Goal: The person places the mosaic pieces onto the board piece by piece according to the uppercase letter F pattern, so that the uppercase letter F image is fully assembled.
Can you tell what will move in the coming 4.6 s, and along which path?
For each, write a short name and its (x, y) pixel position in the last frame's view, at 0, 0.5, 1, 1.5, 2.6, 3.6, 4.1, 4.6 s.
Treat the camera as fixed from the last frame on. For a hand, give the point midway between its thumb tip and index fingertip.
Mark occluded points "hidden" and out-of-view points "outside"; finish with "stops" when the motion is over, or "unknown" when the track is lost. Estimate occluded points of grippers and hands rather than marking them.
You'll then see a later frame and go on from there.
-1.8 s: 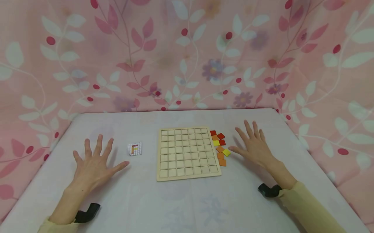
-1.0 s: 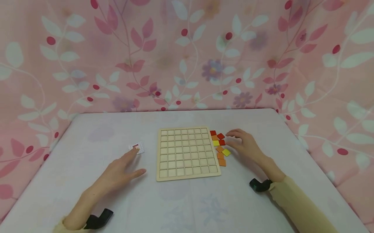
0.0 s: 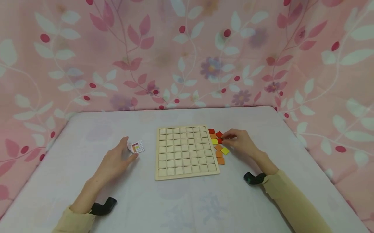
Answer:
red square tile: (220, 140) (220, 140) (221, 141) (221, 138) (192, 132) (183, 130) (187, 131) (189, 134)
left hand: (130, 146) (153, 163) (156, 166) stops
right hand: (221, 141) (221, 142) (222, 142) (223, 140) (193, 133) (184, 131) (188, 131) (190, 134)

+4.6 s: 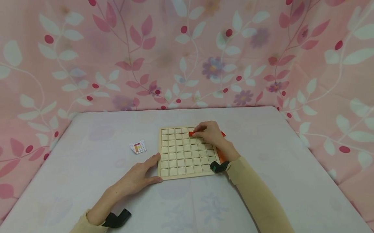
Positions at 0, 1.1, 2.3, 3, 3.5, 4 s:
right hand: (192, 134) (192, 134) (212, 127) (224, 130) (222, 134) (222, 135)

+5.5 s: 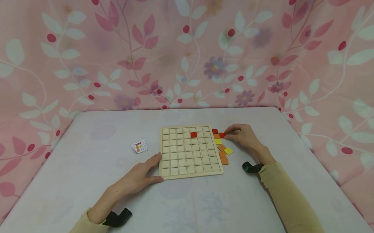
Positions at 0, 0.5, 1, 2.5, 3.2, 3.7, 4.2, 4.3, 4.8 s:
red square tile: (222, 135) (222, 135) (221, 134) (191, 129) (188, 133) stops
right hand: (224, 135) (224, 134) (223, 134) (193, 129) (189, 132) stops

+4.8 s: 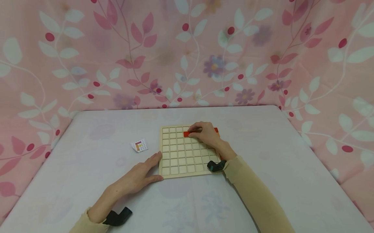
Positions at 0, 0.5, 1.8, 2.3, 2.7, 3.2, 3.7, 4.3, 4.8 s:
red square tile: (216, 129) (216, 129) (216, 129) (216, 129) (215, 130) (216, 131) (216, 129) (212, 128) (199, 127)
right hand: (187, 134) (188, 133) (220, 126) (218, 129) (217, 130) (217, 131) (218, 129) (214, 129) (200, 127)

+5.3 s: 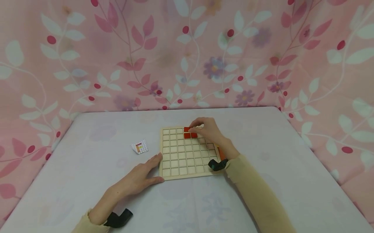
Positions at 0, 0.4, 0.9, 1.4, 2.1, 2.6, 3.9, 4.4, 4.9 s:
red square tile: (187, 129) (181, 131) (179, 135) stops
right hand: (188, 129) (182, 131) (180, 134) (180, 135) (180, 135) (197, 126) (225, 134) (221, 138) (219, 139)

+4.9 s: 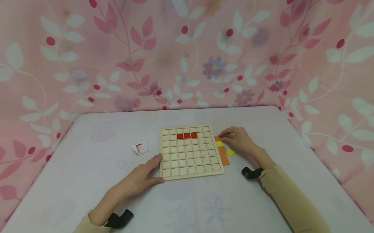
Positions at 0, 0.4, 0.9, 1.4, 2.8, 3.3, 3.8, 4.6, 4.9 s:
orange square tile: (217, 138) (218, 138) (218, 138) (217, 139) (188, 134) (180, 140) stops
right hand: (219, 139) (220, 139) (219, 139) (220, 139) (190, 134) (181, 140) stops

